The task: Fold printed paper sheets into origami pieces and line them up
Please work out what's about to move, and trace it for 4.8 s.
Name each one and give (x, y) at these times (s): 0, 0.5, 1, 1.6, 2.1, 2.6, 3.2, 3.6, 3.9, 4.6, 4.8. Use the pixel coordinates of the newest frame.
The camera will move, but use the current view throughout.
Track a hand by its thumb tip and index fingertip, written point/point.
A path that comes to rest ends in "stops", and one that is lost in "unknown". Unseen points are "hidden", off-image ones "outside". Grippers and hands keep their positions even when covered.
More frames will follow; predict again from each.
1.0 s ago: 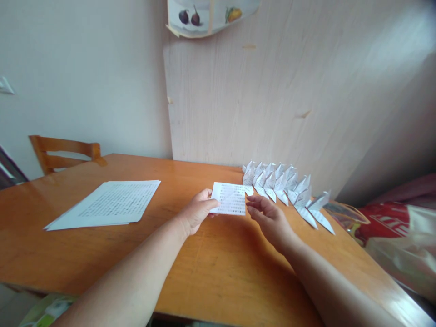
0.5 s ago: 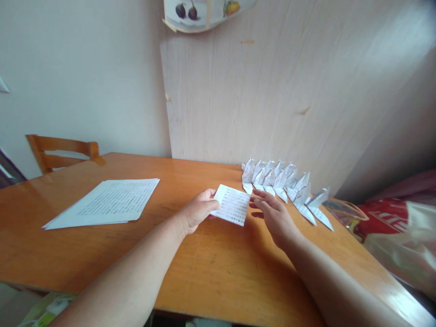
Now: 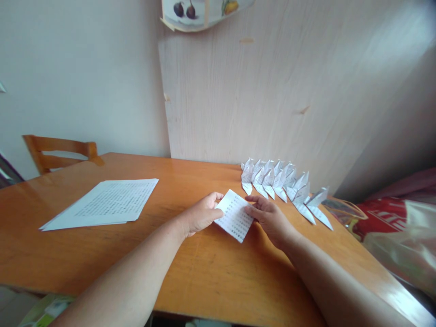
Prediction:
folded printed paper square: (234, 215) (234, 223) (236, 225) (236, 226) (237, 225) (238, 224) (237, 225) (238, 226) (235, 227) stops
left hand: (227, 216)/(230, 201) (219, 216)/(224, 209) (220, 225)/(232, 224) (221, 226)/(238, 227) (221, 225)/(238, 229) (224, 225)/(238, 226) (227, 223)/(234, 225) (226, 223)/(233, 224) (227, 223)/(235, 220) (225, 223)/(237, 208) (223, 223)/(238, 209)
right hand: (245, 206)/(246, 200) (246, 213)/(245, 205) (246, 217)/(245, 209) (254, 222)/(243, 219) (258, 231)/(244, 225) (261, 227)/(257, 229) (252, 226)/(258, 229) (249, 223)/(251, 222) (243, 225)/(235, 221) (244, 229)/(236, 212) (245, 231)/(238, 216)

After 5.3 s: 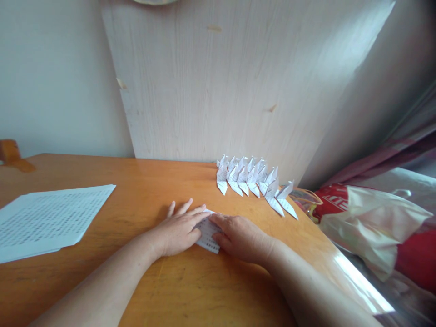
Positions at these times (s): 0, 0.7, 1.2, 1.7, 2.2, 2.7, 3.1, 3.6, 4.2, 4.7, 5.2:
left hand: (194, 230)/(213, 213) (198, 230)/(208, 215) (196, 234)/(204, 216) (181, 240)/(196, 217) (190, 234)/(198, 233) (185, 236)/(199, 235) stops
right hand: (219, 236)/(213, 228) (219, 242)/(211, 235) (219, 243)/(210, 235) (218, 243)/(210, 236) (220, 245)/(211, 238) (228, 231)/(216, 222) (230, 246)/(219, 231) (225, 248)/(216, 231) (224, 255)/(212, 235) (222, 249)/(213, 237) (214, 248)/(212, 254)

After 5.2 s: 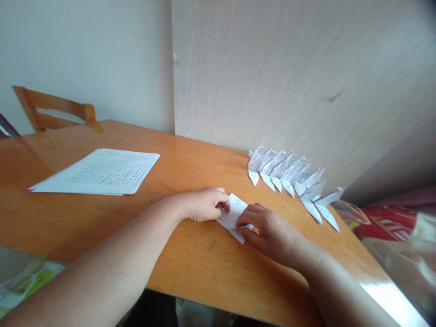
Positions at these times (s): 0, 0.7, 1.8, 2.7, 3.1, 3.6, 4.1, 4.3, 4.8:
left hand: (216, 213)/(228, 216) (218, 223)/(224, 221) (217, 224)/(223, 220) (216, 224)/(223, 221) (215, 224)/(219, 225) (221, 221)/(217, 227) (226, 226)/(215, 227) (223, 227)/(215, 228) (218, 216)/(211, 224)
right hand: (244, 230)/(241, 234) (255, 233)/(250, 233) (260, 234)/(253, 234) (249, 218)/(255, 227) stops

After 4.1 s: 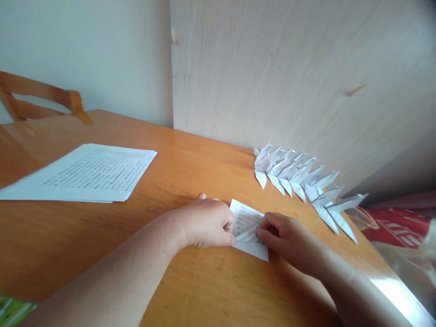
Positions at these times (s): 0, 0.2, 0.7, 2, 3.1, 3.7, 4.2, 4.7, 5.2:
left hand: (236, 241)/(223, 242) (232, 242)/(222, 243) (227, 230)/(219, 241) (239, 239)/(223, 239) (238, 237)/(240, 224) (238, 238)/(251, 237) stops
right hand: (261, 232)/(267, 239) (260, 231)/(266, 239) (260, 231)/(267, 239) (260, 229)/(266, 237) (262, 232)/(263, 233) (262, 232)/(263, 232) (261, 232)/(263, 232) (265, 224)/(266, 232) (266, 230)/(270, 239)

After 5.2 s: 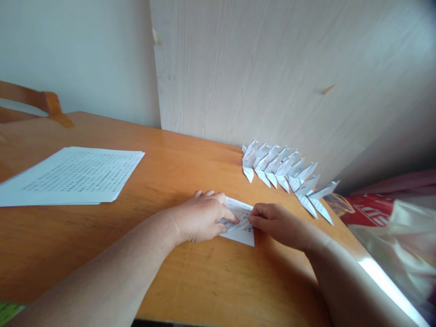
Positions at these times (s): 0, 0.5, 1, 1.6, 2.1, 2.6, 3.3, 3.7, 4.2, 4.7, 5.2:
left hand: (227, 229)/(239, 225) (228, 229)/(239, 225) (228, 228)/(239, 224) (228, 230)/(238, 227) (217, 229)/(227, 224) (209, 226)/(218, 230) (225, 229)/(212, 230) (221, 229)/(212, 230) stops
right hand: (252, 220)/(256, 227) (253, 225)/(257, 228) (258, 220)/(257, 222) (255, 249)/(236, 214) (253, 250)/(241, 222) (238, 254)/(232, 228) (236, 256)/(232, 227) (235, 257)/(232, 227) (235, 257)/(231, 226) (228, 265)/(228, 229) (223, 275)/(225, 229)

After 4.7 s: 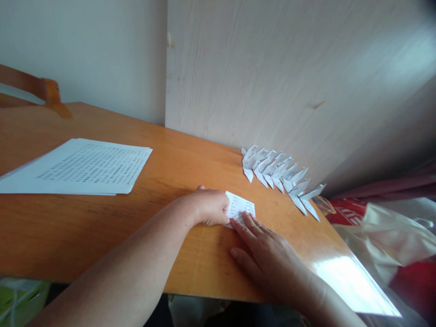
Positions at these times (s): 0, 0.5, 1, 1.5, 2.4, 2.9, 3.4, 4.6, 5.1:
left hand: (228, 222)/(222, 223) (226, 223)/(220, 222) (219, 223)/(217, 222) (228, 223)/(222, 221) (226, 222)/(234, 223) (236, 220)/(233, 220) stops
right hand: (236, 251)/(234, 221) (233, 259)/(231, 222) (233, 261)/(230, 222) (232, 261)/(231, 221) (236, 259)/(239, 218) (236, 259)/(239, 216) (239, 258)/(242, 218) (259, 224)/(250, 227) (252, 219)/(261, 221)

